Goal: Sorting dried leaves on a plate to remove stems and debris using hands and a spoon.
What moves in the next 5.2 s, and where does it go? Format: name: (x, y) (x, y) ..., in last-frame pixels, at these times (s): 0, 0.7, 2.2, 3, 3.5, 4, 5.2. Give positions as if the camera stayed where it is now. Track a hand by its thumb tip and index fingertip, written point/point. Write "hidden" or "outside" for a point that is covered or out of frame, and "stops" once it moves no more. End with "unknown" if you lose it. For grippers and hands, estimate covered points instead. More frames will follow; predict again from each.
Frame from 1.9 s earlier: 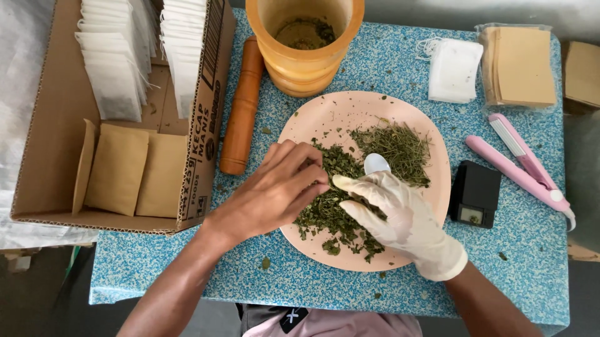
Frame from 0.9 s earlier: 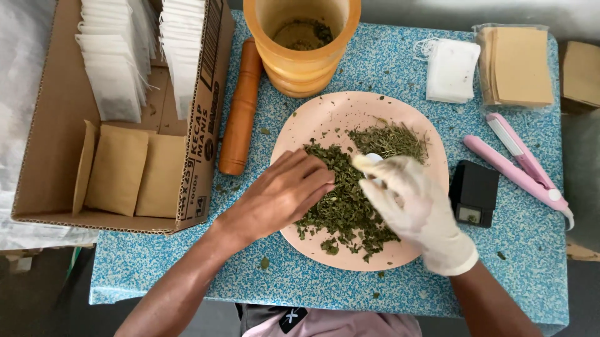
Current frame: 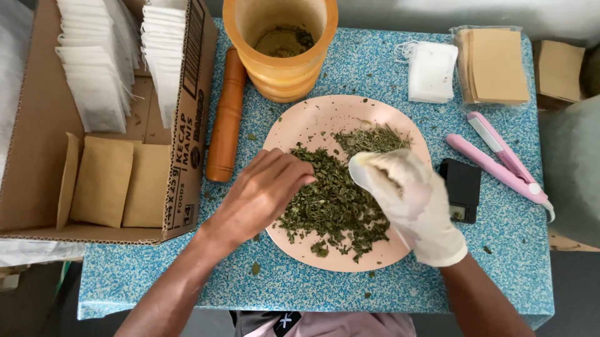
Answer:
left hand: (307, 180)/(314, 177) (296, 178)/(300, 179) (294, 202)/(318, 200) (314, 195)/(323, 196) (303, 182)/(309, 179) (281, 157)/(280, 157) (304, 217)/(313, 218)
right hand: (361, 167)/(361, 169) (354, 187)/(346, 192) (332, 218)/(335, 202) (332, 198)/(330, 190) (385, 160)/(385, 148) (329, 209)/(333, 202) (331, 222)/(341, 221)

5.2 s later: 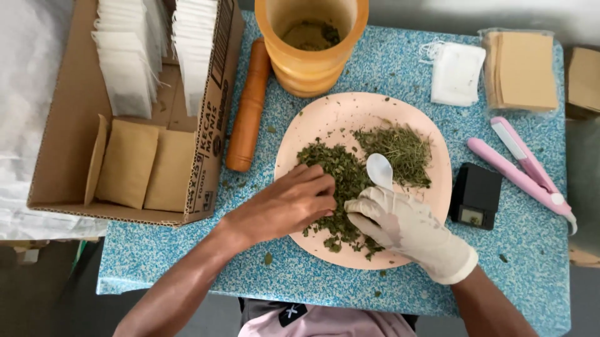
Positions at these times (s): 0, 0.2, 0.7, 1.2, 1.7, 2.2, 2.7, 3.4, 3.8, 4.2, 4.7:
left hand: (322, 207)/(331, 209) (324, 202)/(332, 202) (330, 201)/(336, 199) (328, 188)/(328, 187) (309, 158)/(322, 146) (323, 181)/(331, 181) (323, 188)/(332, 189) (332, 192)/(335, 191) (327, 191)/(334, 190) (331, 195)/(337, 194) (332, 193)/(330, 194)
right hand: (348, 214)/(358, 213) (348, 208)/(354, 206) (345, 207)/(347, 200) (356, 211)/(355, 199) (346, 210)/(351, 199) (346, 203)/(347, 194) (345, 203)/(346, 196) (356, 192)/(351, 191) (344, 193)/(349, 180) (355, 189)/(352, 186) (372, 178)/(374, 166)

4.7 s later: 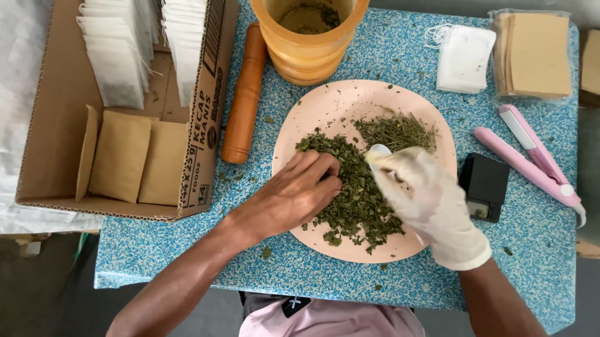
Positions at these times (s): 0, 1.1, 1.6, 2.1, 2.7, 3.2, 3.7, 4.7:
left hand: (332, 189)/(330, 190) (316, 155)/(316, 150) (309, 153)/(316, 149) (313, 166)/(322, 168) (305, 151)/(317, 149) (306, 169)/(308, 172) (313, 169)/(310, 171) (309, 155)/(324, 149)
right hand: (374, 174)/(376, 161) (332, 204)/(322, 164) (355, 192)/(351, 185) (357, 190)/(352, 178) (339, 205)/(331, 177) (351, 203)/(336, 185) (347, 207)/(337, 183) (338, 214)/(324, 191)

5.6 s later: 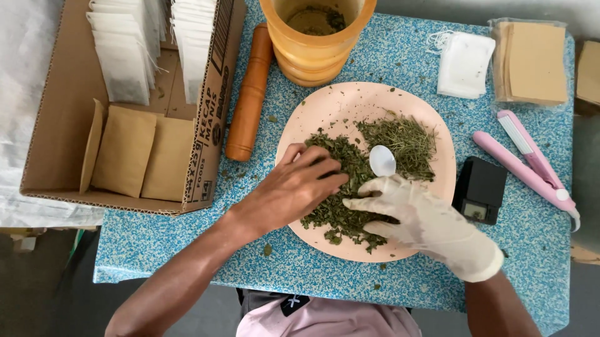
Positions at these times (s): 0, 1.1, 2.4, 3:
white plastic spoon: (383, 164) (389, 178) (392, 169) (392, 169)
left hand: (334, 195)/(347, 179) (332, 168)/(329, 163) (334, 186)/(336, 189) (349, 203)/(354, 201)
right hand: (365, 226)/(344, 204) (394, 199)/(393, 192) (363, 210)/(362, 201) (379, 193)/(373, 204)

